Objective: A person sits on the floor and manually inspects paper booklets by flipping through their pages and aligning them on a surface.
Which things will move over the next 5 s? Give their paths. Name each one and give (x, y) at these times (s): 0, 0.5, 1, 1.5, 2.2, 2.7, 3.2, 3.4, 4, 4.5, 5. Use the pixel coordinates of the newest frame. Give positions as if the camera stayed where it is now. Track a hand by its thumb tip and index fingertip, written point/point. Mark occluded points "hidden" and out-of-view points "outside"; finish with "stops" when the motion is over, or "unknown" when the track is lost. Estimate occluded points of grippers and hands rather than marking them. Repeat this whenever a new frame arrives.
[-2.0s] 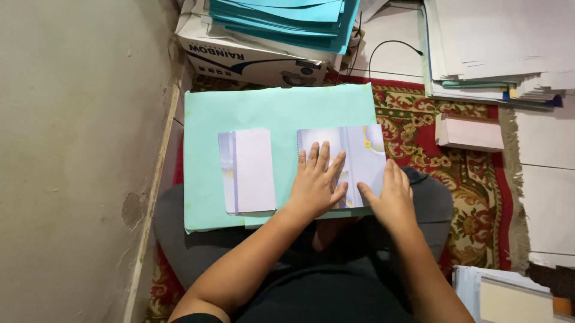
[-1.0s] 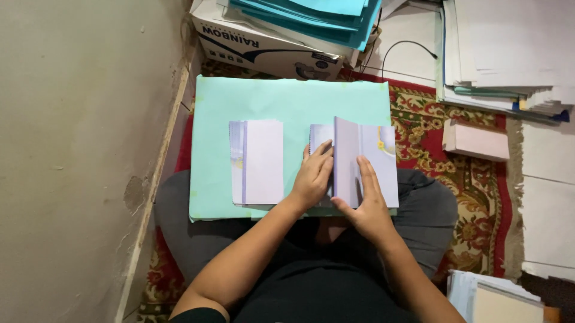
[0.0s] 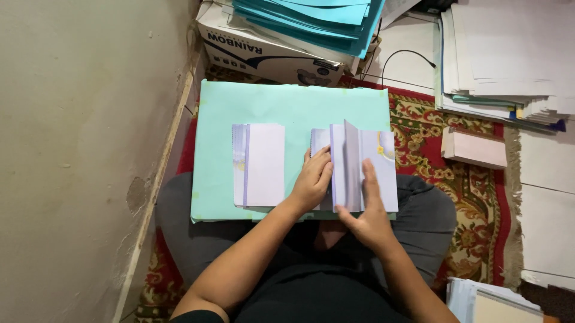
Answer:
lavender printed paper card: (343, 168) (336, 165) (329, 169) (333, 172) (332, 169) (329, 169) (328, 169) (330, 168) (332, 168) (268, 158) (264, 166)
lavender printed paper card: (382, 163) (382, 163) (382, 163) (382, 163) (382, 163) (382, 163) (382, 163) (382, 163) (382, 163) (382, 163) (355, 164)
left hand: (331, 164)/(340, 155) (336, 175)/(345, 150) (341, 161)/(349, 133) (348, 162)/(344, 131) (341, 159)/(347, 130) (340, 159)/(344, 131) (345, 157)/(346, 130) (346, 155)/(353, 128) (357, 233)/(362, 190) (288, 186)/(295, 169) (361, 181)/(363, 153)
right hand: (336, 209)/(366, 161) (351, 199)/(348, 171) (354, 173)/(348, 144) (361, 194)/(359, 162) (357, 192)/(352, 163) (352, 188)/(352, 161) (347, 157)/(351, 131) (350, 190)/(355, 160) (372, 188)/(364, 164) (371, 183)/(365, 165) (373, 189)/(405, 170)

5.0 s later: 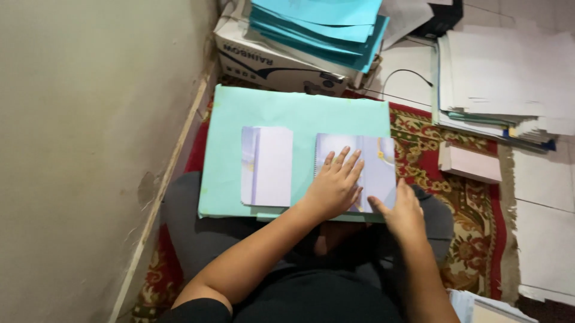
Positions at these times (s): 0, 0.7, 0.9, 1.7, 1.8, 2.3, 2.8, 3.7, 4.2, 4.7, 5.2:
lavender printed paper card: (355, 173) (356, 178) (352, 177) (340, 177) stops
left hand: (360, 188)/(363, 161) (355, 183)/(361, 167) (363, 178)/(360, 166) (345, 176)/(348, 145) (346, 177)/(347, 152) (346, 177)/(348, 152) (345, 178)/(348, 152) (345, 179)/(347, 153) (350, 167)/(353, 142) stops
right hand: (371, 199)/(401, 182) (359, 210)/(373, 178) (349, 215)/(361, 182) (349, 201)/(357, 175) (349, 202)/(354, 175) (350, 173)/(354, 148) (351, 166)/(354, 142) (351, 161)/(353, 137) (355, 207)/(355, 180) (357, 205)/(354, 177) (357, 162)/(356, 137)

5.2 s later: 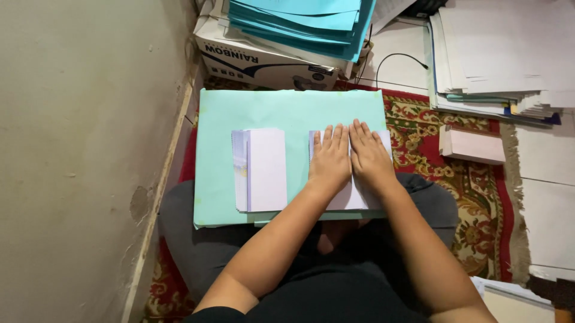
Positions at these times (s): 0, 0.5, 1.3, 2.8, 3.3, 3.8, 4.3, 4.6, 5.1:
lavender printed paper card: (332, 170) (333, 170) (333, 172) (259, 170) stops
lavender printed paper card: (385, 146) (385, 146) (385, 146) (353, 171) (357, 170) (350, 170) (348, 170) (342, 172) (329, 170)
left hand: (344, 156)/(346, 129) (345, 156)/(346, 129) (358, 160)/(355, 137) (353, 189)/(357, 161) (357, 190)/(355, 160) (358, 189)/(356, 160) (358, 188)/(357, 161) (336, 173)/(347, 155) (343, 155)/(346, 133)
right hand: (352, 151)/(349, 126) (355, 173)/(352, 147) (353, 198)/(357, 170) (365, 188)/(389, 166) (389, 188)/(392, 170) (391, 189)/(388, 177) (385, 188)/(386, 174) (356, 200)/(347, 181) (365, 200)/(351, 176)

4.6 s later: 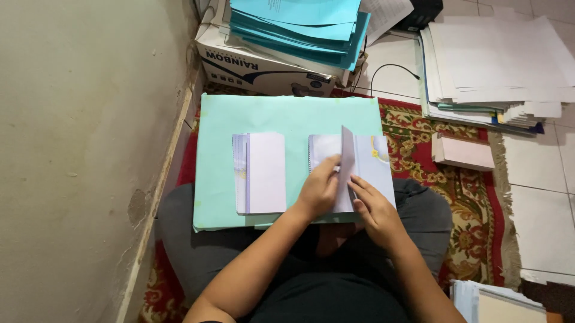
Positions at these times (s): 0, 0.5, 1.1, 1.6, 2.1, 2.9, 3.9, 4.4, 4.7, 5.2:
lavender printed paper card: (344, 171) (330, 171) (330, 173) (330, 174) (331, 172) (331, 172) (329, 172) (328, 172) (333, 172) (295, 168)
left hand: (335, 177)/(347, 159) (342, 160)/(345, 139) (342, 163)/(342, 140) (342, 162)/(344, 138) (343, 161)/(344, 137) (345, 161)/(345, 136) (342, 161)/(342, 137) (350, 165)/(358, 138) (345, 208)/(362, 179) (300, 201)/(317, 188)
right hand: (356, 202)/(346, 184) (364, 203)/(350, 180) (358, 198)/(349, 167) (355, 158)/(348, 132) (358, 182)/(351, 154) (351, 163)/(351, 138) (346, 163)/(351, 137) (346, 206)/(352, 176) (360, 192)/(370, 166) (358, 192)/(362, 166)

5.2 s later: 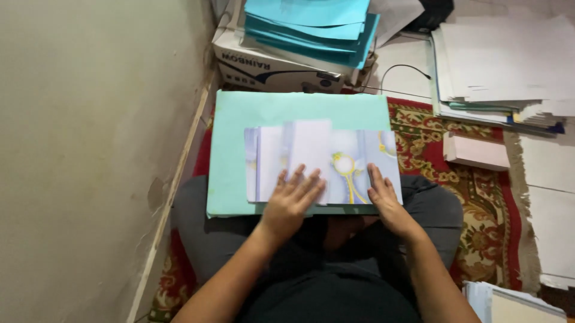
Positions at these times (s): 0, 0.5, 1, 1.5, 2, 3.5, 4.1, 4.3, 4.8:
lavender printed paper card: (305, 161) (270, 163) stops
lavender printed paper card: (358, 167) (358, 167) (353, 165) (357, 165) (361, 164) (340, 167) stops
left hand: (309, 193)/(326, 181) (329, 188)/(340, 171) (359, 185)/(365, 160) (359, 187)/(364, 162) (358, 188)/(362, 163) (351, 159)/(350, 133) stops
right hand: (367, 187)/(370, 162) (360, 195)/(367, 164) (376, 187)/(397, 169) (394, 184)/(398, 165) (372, 187)/(377, 173) (368, 195)/(360, 165) (362, 180)/(357, 151) (365, 194)/(358, 165) (359, 153)/(356, 129)

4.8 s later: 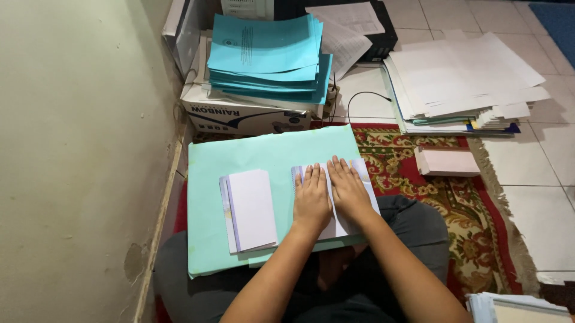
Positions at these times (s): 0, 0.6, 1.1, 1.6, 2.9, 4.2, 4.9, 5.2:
lavender printed paper card: (316, 202) (314, 201) (315, 200) (318, 199) (319, 199) (256, 208) stops
lavender printed paper card: (364, 179) (364, 179) (364, 179) (364, 179) (364, 179) (339, 196) (341, 193) (337, 195)
left hand: (324, 191)/(322, 169) (325, 190)/(321, 169) (333, 191)/(332, 165) (330, 176)/(326, 158) (328, 174)/(325, 154) (334, 211)/(339, 189) (344, 209)/(340, 184) (336, 208)/(338, 189)
right hand: (335, 185)/(328, 163) (329, 183)/(329, 161) (339, 229)/(338, 199) (341, 204)/(337, 178) (343, 218)/(343, 191) (359, 211)/(381, 188) (370, 205)/(368, 188) (354, 212)/(340, 201)

